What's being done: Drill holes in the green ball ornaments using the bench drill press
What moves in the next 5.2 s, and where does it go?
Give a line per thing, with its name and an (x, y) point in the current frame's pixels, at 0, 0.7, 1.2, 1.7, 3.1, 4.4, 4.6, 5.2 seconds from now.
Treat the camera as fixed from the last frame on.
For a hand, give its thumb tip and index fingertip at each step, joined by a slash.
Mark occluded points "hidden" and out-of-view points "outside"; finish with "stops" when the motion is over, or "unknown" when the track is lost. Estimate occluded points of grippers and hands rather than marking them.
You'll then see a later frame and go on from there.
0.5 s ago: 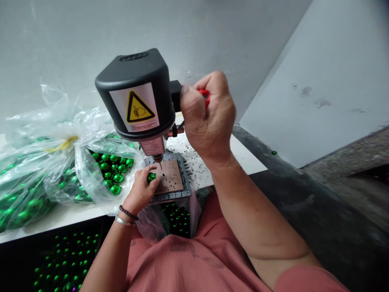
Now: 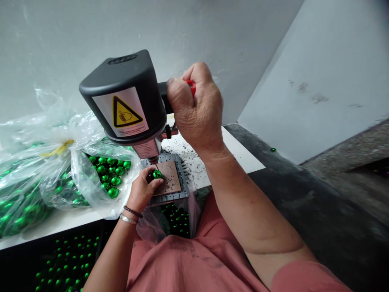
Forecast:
drill press lever with red knob: (190, 88) (190, 89) (194, 103) (198, 159) (194, 97) (194, 94) (194, 93) (199, 133)
left hand: (161, 180)/(158, 170) (162, 177)/(161, 167) (164, 177)/(162, 169) (165, 177)/(162, 170) (126, 173)/(123, 165) (162, 178)/(157, 168) (164, 179)/(162, 168) (164, 178)/(163, 170)
right hand: (168, 77)/(187, 93) (168, 79)/(185, 96) (173, 93)/(184, 104) (184, 156)/(186, 155) (173, 86)/(182, 102) (173, 82)/(186, 100) (172, 83)/(187, 99) (180, 125)/(188, 134)

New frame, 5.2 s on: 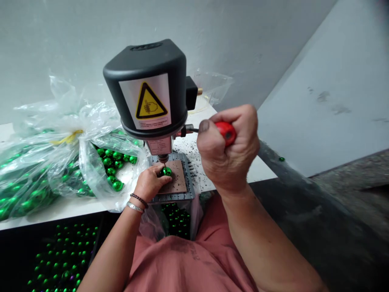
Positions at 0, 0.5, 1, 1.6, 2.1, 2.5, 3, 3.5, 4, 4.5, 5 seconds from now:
drill press lever with red knob: (225, 133) (219, 158) (215, 169) (224, 104) (225, 104) (225, 110) (227, 107) (222, 78) (223, 83) (224, 85) (224, 92)
shiny green ball ornament: (168, 173) (167, 172) (167, 172) (163, 176) (176, 226) hidden hidden hidden hidden hidden hidden
shiny green ball ornament: hidden hidden hidden hidden (139, 188) (147, 180) (158, 172) (166, 171) (164, 170) (164, 173) (168, 173)
left hand: (170, 177)/(169, 168) (170, 178)/(169, 169) (170, 178)/(168, 168) (168, 181)/(166, 175) (138, 162)/(148, 174) (157, 179)/(154, 168) (161, 172)/(159, 164) (168, 176)/(165, 166) (167, 176)/(165, 164) (165, 175)/(163, 164) (170, 177)/(168, 166)
right hand: (204, 122)/(211, 132) (200, 151)/(206, 150) (200, 162)/(202, 158) (206, 89)/(207, 108) (206, 87)/(209, 105) (208, 93)/(209, 109) (210, 88)/(213, 108) (199, 59)/(214, 88) (201, 64)/(211, 91) (205, 65)/(210, 93) (203, 75)/(213, 97)

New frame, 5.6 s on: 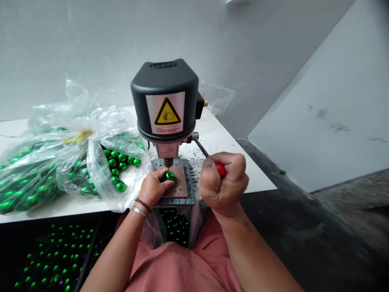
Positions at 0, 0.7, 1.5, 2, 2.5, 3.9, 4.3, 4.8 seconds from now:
drill press lever with red knob: (220, 170) (231, 119) (224, 100) (221, 89) (223, 87) (223, 165) (217, 174) (229, 104)
shiny green ball ornament: (170, 176) (165, 177) (152, 223) hidden hidden hidden hidden hidden
shiny green ball ornament: hidden hidden hidden (128, 160) (159, 175) (170, 176) (170, 176) (170, 189)
left hand: (172, 181)/(170, 170) (172, 181)/(171, 172) (143, 161)/(136, 155) (134, 159)/(130, 155) (163, 179)/(161, 171) (172, 181)/(170, 179) (172, 181)/(171, 176) (174, 196)/(172, 189)
right hand: (207, 161)/(209, 163) (217, 110)/(214, 123) (206, 79)/(209, 95) (204, 78)/(212, 95) (207, 73)/(214, 93) (209, 157)/(212, 160) (204, 170)/(205, 171) (213, 90)/(215, 107)

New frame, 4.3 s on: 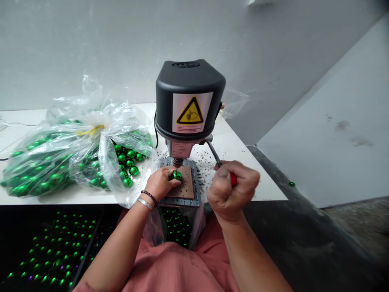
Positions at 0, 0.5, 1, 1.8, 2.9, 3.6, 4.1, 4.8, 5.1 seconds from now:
drill press lever with red knob: (232, 179) (255, 108) (255, 110) (258, 110) (246, 160) (232, 180) (256, 106) stops
shiny green ball ornament: (177, 176) (177, 190) hidden hidden hidden hidden hidden hidden hidden
shiny green ball ornament: hidden hidden (159, 182) (171, 176) (177, 176) (177, 176) (177, 193) hidden hidden
left hand: (179, 182)/(178, 177) (180, 196)/(178, 190) (153, 163)/(162, 173) (174, 181)/(170, 171) (179, 180)/(177, 171) (179, 181)/(177, 172) (176, 193)/(176, 182) (141, 168)/(142, 160) (148, 162)/(152, 159)
right hand: (217, 173)/(219, 174) (239, 93)/(238, 111) (237, 96)/(238, 111) (239, 95)/(242, 111) (228, 149)/(234, 156) (220, 171)/(221, 172) (238, 93)/(235, 111) stops

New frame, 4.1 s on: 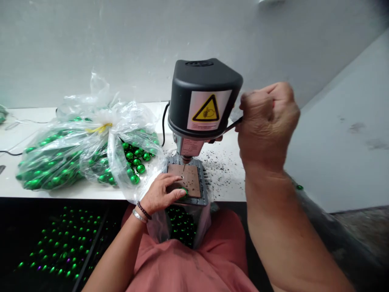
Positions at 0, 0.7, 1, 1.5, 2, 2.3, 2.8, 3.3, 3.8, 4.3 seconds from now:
drill press lever with red knob: (271, 105) (271, 106) (270, 105) (272, 107) (274, 108) (273, 109) (274, 109) (273, 113) (254, 166) (247, 174)
shiny green ball ornament: hidden hidden (157, 163) (175, 174) (182, 174) (180, 172) (179, 172) (184, 175) stops
left hand: (183, 191)/(182, 180) (147, 166)/(148, 158) (156, 160)/(158, 157) (178, 178)/(176, 172) (184, 177)/(184, 173) (181, 174)/(182, 168) (180, 173)/(182, 168) (187, 178)/(186, 170) stops
right hand: (253, 92)/(248, 109) (253, 92)/(250, 108) (252, 92)/(251, 108) (255, 90)/(256, 109) (256, 93)/(258, 111) (255, 95)/(259, 112) (256, 95)/(261, 113) (255, 97)/(260, 113) (239, 155)/(242, 160) (232, 165)/(234, 163)

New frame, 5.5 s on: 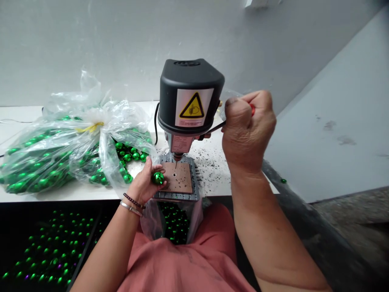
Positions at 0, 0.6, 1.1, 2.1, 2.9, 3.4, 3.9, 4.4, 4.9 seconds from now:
drill press lever with red knob: (250, 109) (250, 111) (251, 111) (242, 88) (250, 116) (237, 161) (227, 173) (248, 99) (248, 99)
shiny green ball ornament: (158, 178) (168, 174) (172, 171) (171, 169) (174, 171) (176, 171) (176, 171) (174, 186) hidden
left hand: (150, 157)/(162, 167) (168, 169)/(168, 169) (177, 176)/(173, 166) (173, 171)/(171, 165) unknown
right hand: (234, 97)/(234, 113) (233, 98)/(235, 112) (234, 98)/(238, 113) (224, 73)/(237, 93) (232, 104)/(238, 117) (222, 154)/(224, 155) (217, 166)/(216, 167) (232, 87)/(232, 102) (230, 87)/(231, 103)

